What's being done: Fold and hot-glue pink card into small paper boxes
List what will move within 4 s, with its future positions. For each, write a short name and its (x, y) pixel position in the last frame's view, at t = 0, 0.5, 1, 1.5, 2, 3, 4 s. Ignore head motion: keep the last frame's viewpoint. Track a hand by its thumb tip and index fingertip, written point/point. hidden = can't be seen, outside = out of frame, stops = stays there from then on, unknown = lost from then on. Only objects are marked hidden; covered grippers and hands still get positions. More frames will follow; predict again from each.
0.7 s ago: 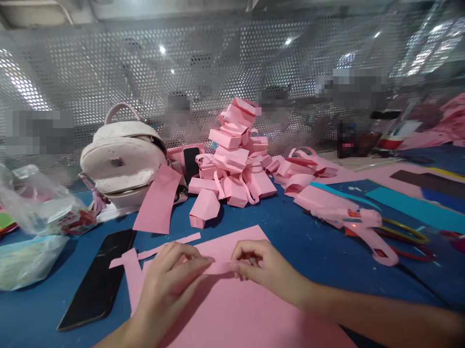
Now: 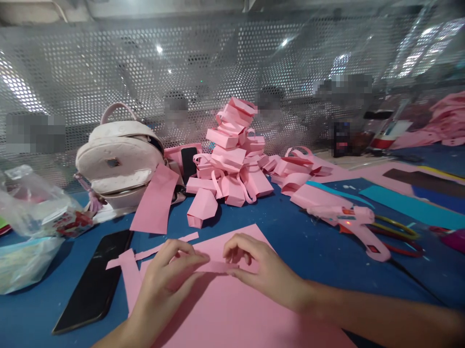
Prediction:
short pink card strip: (217, 267) (218, 275) (214, 271) (219, 273) (223, 272) (218, 261) (236, 289)
left hand: (195, 266)/(209, 260) (206, 273)/(213, 261) (204, 279)/(214, 263) (207, 269)/(214, 263) (206, 276)/(213, 277) (205, 257)/(211, 270) unknown
right hand: (231, 270)/(227, 262) (229, 284)/(224, 267) (231, 279)/(223, 263) (233, 278)/(226, 261) (232, 250)/(228, 249) (227, 250)/(232, 246) (235, 265)/(222, 259)

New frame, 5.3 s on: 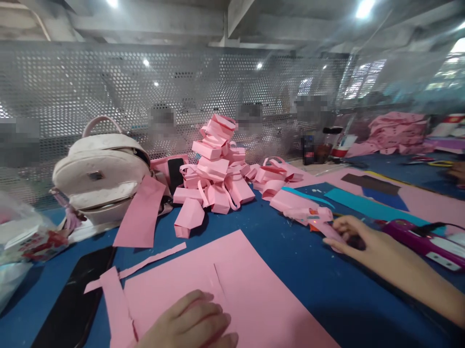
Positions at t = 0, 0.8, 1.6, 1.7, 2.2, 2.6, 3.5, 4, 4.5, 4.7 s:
pink hot glue gun: (317, 219) (244, 249) (226, 246) (226, 247) (228, 251) (232, 258) (240, 271) (250, 294) (258, 314) (259, 309)
left hand: outside/(239, 334) outside/(219, 308) outside/(224, 323) outside/(224, 323) outside/(222, 327) outside/(220, 324) outside/(219, 307) outside/(219, 309) outside/(220, 316) outside/(223, 328)
right hand: (328, 236)/(332, 230) (250, 265)/(249, 259) (229, 259)/(238, 258) (229, 260)/(238, 259) (233, 267)/(242, 266) unknown

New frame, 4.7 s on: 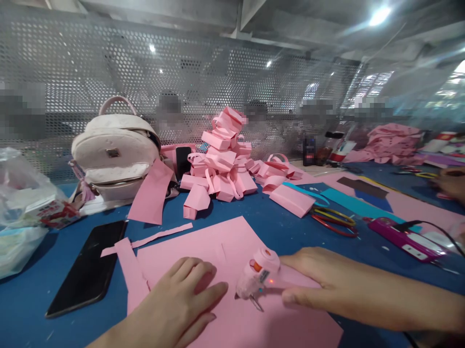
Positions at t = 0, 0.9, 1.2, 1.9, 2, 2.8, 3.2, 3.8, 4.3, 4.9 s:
pink hot glue gun: (265, 272) (240, 229) (245, 237) (243, 231) (247, 237) (269, 279) (274, 276) (272, 261) (253, 240) (246, 224)
right hand: (279, 291)/(276, 284) (249, 242)/(240, 243) (256, 253)/(256, 248) (251, 242)/(249, 244) (255, 250)/(252, 246) (285, 299)/(276, 277) (286, 295)/(274, 271) (281, 276)/(271, 254) (256, 249)/(255, 245) (247, 234)/(250, 240)

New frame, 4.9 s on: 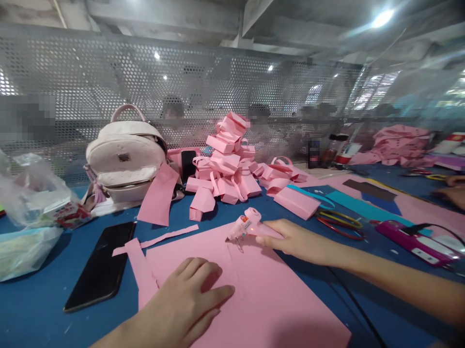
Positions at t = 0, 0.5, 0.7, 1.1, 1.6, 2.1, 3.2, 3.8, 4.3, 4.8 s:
short pink card strip: (233, 270) (233, 270) (233, 270) (233, 270) (233, 270) (233, 270) (238, 275) (242, 274) (235, 261) (233, 253)
pink hot glue gun: (251, 225) (291, 200) (300, 205) (314, 208) (320, 210) stops
left hand: (215, 304)/(236, 292) (217, 301)/(236, 291) (218, 295)/(234, 289) (223, 242)/(222, 247) (233, 242)/(235, 245) (230, 243)/(233, 246) (239, 248)/(240, 253) (240, 247)/(234, 254) (218, 236)/(214, 247) (205, 234)/(210, 241)
right hand: (252, 235)/(256, 242) (286, 211)/(297, 222) (295, 216)/(302, 222) (306, 224)/(310, 220) (357, 226)/(358, 224) (350, 231)/(348, 231) (342, 241)/(340, 243) (331, 247)/(331, 252) (269, 286)/(268, 285) (254, 268)/(254, 274)

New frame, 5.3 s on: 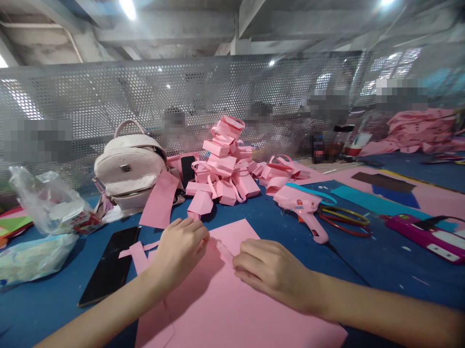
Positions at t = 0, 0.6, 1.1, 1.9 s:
short pink card strip: (225, 251) (227, 252) (232, 253) (227, 233)
left hand: (199, 236)/(204, 243) (203, 238)/(205, 245) (202, 234)/(204, 236) (201, 203)/(200, 195)
right hand: (237, 265)/(239, 272) (240, 259)/(241, 267) (245, 254)/(249, 258) (238, 220)/(243, 225)

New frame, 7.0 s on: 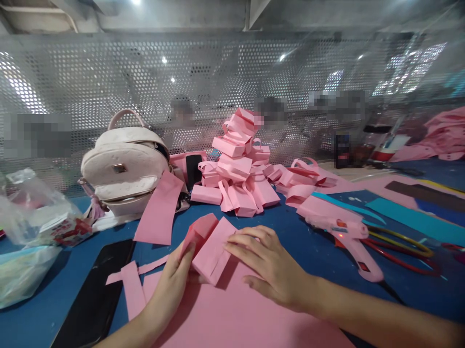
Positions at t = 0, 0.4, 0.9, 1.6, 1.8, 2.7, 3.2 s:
right hand: (241, 284)/(224, 247) (240, 263)/(226, 231) (240, 259)/(229, 223) (238, 314)/(216, 266) (238, 325)/(213, 274) (239, 274)/(225, 231) (236, 270)/(226, 227)

